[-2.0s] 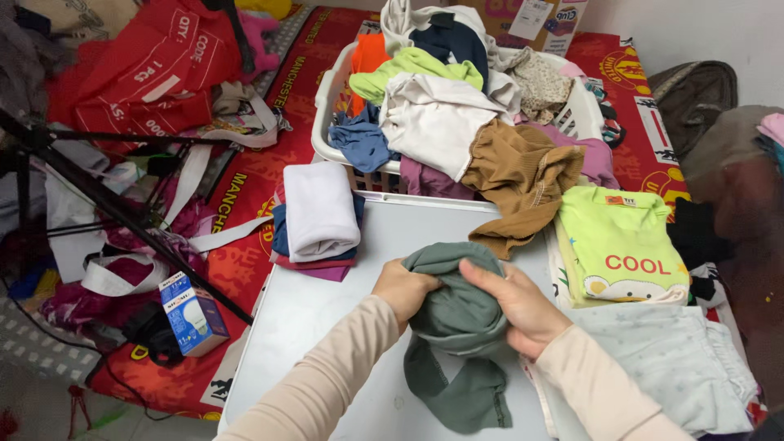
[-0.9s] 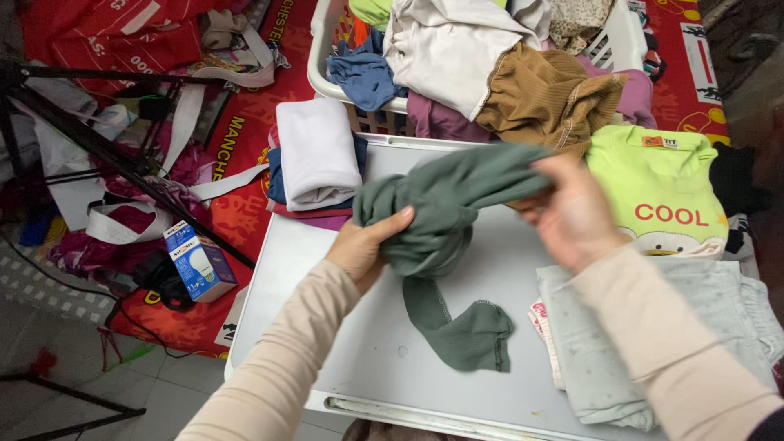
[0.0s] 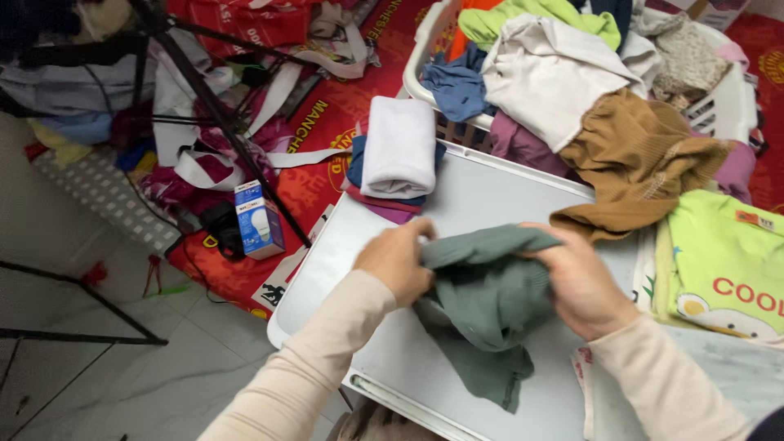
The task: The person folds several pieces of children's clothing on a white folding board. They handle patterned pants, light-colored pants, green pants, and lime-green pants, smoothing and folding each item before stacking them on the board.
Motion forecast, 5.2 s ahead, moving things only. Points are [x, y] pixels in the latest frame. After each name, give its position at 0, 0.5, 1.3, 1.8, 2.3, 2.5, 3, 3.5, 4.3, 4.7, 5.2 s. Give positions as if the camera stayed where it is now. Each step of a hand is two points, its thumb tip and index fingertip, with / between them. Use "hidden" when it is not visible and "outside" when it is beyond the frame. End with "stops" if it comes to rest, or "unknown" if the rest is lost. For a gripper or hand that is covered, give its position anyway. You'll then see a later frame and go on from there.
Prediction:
dark green pants: [483, 294] [479, 304] [489, 323] [485, 303] [470, 286] [464, 276] [467, 283] [498, 287] [496, 272] [495, 264] [497, 252]
left hand: [430, 277]/[425, 245] [452, 246]/[475, 256] [454, 269]/[458, 253] [470, 266]/[475, 251] [475, 248]/[469, 235] [463, 220]/[459, 207] [456, 240]/[459, 218] [503, 252]/[499, 239] [482, 253]/[477, 239] [488, 221]/[488, 213] [465, 213]/[459, 194]
right hand: [512, 245]/[493, 242] [512, 238]/[499, 247] [517, 289]/[507, 270] [517, 252]/[516, 246] [496, 241]/[502, 234] [486, 234]/[485, 224] [498, 252]/[492, 237] [527, 263]/[529, 244] [516, 249]/[513, 235] [498, 248]/[497, 225] [509, 223]/[496, 207]

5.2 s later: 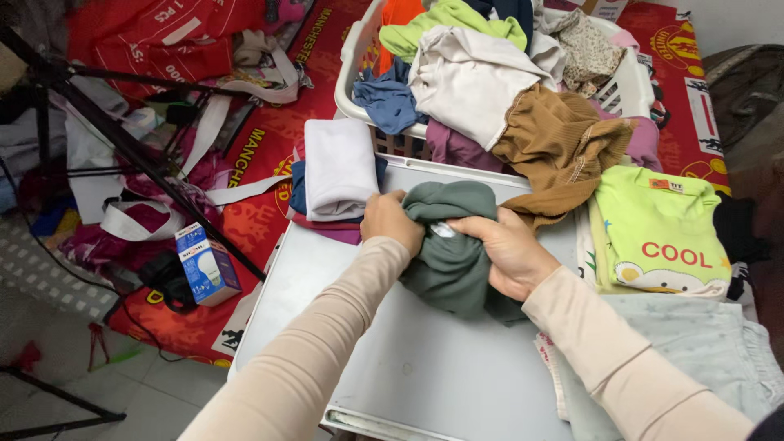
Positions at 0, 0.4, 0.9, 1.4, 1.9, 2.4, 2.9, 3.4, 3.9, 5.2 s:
dark green pants: [451, 251] [449, 251] [458, 247] [434, 240] [426, 253] [415, 252] [418, 252] [394, 243] [376, 243] [362, 262]
left hand: [416, 218]/[408, 201] [439, 222]/[448, 217] [440, 221]/[450, 220] [406, 171]/[445, 189] [398, 186]/[436, 207] [384, 183]/[426, 206] [403, 202]/[432, 219] [322, 192]/[341, 209] [234, 206]/[271, 208] [302, 291]/[319, 272]
right hand: [455, 222]/[441, 208] [457, 222]/[454, 205] [481, 187]/[457, 198] [486, 199]/[463, 206] [445, 228]/[450, 229] [443, 221]/[446, 231] [439, 230]/[454, 240] [582, 180]/[559, 176] [625, 188]/[626, 193] [368, 341]/[370, 303]

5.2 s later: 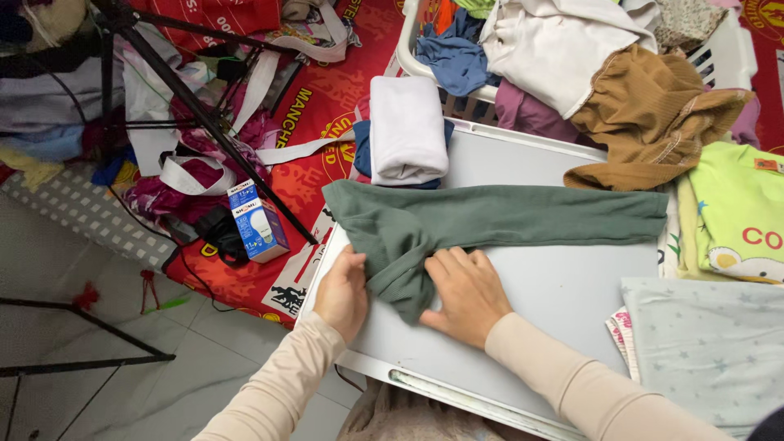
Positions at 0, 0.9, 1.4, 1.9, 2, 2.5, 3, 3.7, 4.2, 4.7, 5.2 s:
dark green pants: [423, 227] [439, 245] [437, 285] [439, 292] [435, 290] [445, 288] [442, 289] [450, 286] [464, 298] [468, 301] [447, 313]
left hand: [361, 252]/[376, 235] [354, 202]/[352, 203] [330, 253]/[322, 262] [319, 270]/[317, 287] [312, 260]/[307, 280] [307, 254]/[301, 263] [309, 259]/[301, 284] [304, 259]/[309, 272] [310, 247]/[307, 264] [309, 271]/[301, 280] [322, 327]/[315, 312]
right hand: [427, 306]/[430, 268] [513, 305]/[487, 356] [678, 358]/[677, 349] [675, 349]/[712, 354] [680, 347]/[702, 349] [748, 342]/[746, 333] [683, 347]/[710, 358] [680, 350]/[692, 356] [737, 289]/[740, 298] [712, 310]/[736, 307] [694, 338]/[712, 344]

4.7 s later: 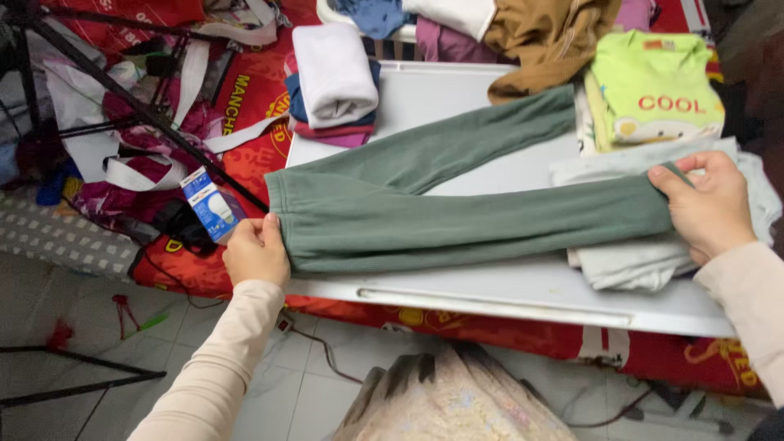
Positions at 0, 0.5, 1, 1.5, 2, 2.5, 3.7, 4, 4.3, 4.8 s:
dark green pants: [429, 214] [410, 228] [411, 228] [414, 227] [443, 168] [431, 163] [420, 161] [418, 156] [428, 163] [413, 169]
left hand: [273, 217]/[270, 231] [293, 261]/[282, 247] [301, 293]/[320, 261] [282, 275]/[293, 254] [275, 192]/[279, 196] [270, 189]/[258, 201] [373, 179]/[377, 157] [406, 186]/[399, 151] [409, 189]/[393, 149] [305, 201]/[285, 175]
right hand: [650, 171]/[670, 164] [642, 204]/[658, 205] [633, 264]/[634, 226] [668, 220]/[668, 215] [635, 93]/[634, 85] [582, 78]/[594, 74] [460, 128]/[464, 117] [421, 198]/[415, 151] [476, 149]/[487, 109] [488, 140]/[505, 101]

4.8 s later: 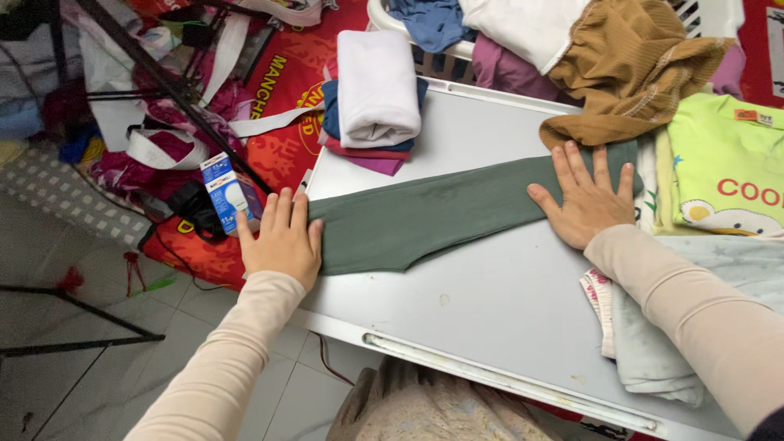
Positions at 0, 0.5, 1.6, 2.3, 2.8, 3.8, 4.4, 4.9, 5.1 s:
dark green pants: [443, 208] [417, 217] [484, 208] [445, 221] [442, 221] [725, 301] [724, 304] [718, 302] [710, 299]
brown and white garment: [598, 51] [598, 51] [598, 51] [598, 51] [598, 51] [598, 51] [598, 51] [598, 51] [618, 29]
left hand: [323, 225]/[305, 192] [279, 218]/[275, 208] [461, 219]/[464, 194] [387, 216]/[347, 193] [383, 191]/[363, 197] [616, 255]/[586, 235] [696, 302]/[702, 252] [647, 228]/[619, 188] [598, 151]/[575, 114]
right hand: [531, 190]/[559, 146] [427, 234]/[449, 185] [532, 188]/[534, 184] [499, 210]/[543, 190] [497, 211]/[526, 195] outside [728, 290]/[760, 250] outside outside

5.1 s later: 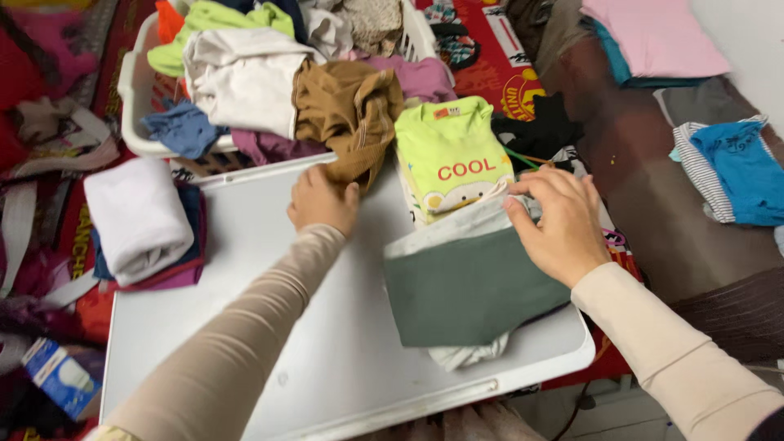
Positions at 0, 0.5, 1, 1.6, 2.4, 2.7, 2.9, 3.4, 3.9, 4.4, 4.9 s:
brown and white garment: [309, 98] [285, 109] [217, 194] [238, 171] [152, 65] [77, 103] [92, 146] [153, 140] [150, 87] [172, 119] [172, 119]
lime-green pants: [214, 25] [214, 25] [214, 25] [220, 68] [232, 78] [142, 152] [139, 209] [252, 252] [237, 229] [260, 247] [237, 305]
left hand: [361, 190]/[330, 168] [287, 167]/[306, 159] [251, 261]/[270, 267] [257, 198]/[252, 183] [225, 80]/[219, 91] [206, 94]/[247, 105] [168, 109]/[205, 122] [202, 138]/[181, 155] [231, 75]/[228, 60] [279, 260]/[245, 220] [243, 304]/[232, 262]
right hand: [510, 206]/[515, 195] [390, 158]/[397, 166] [269, 191]/[282, 177] [282, 100]/[285, 98] [272, 106]/[263, 96] [222, 238]/[215, 243] [253, 314]/[251, 318] [339, 363]/[346, 358] [302, 290]/[313, 281] [271, 353]/[283, 336] [237, 252]/[255, 204]

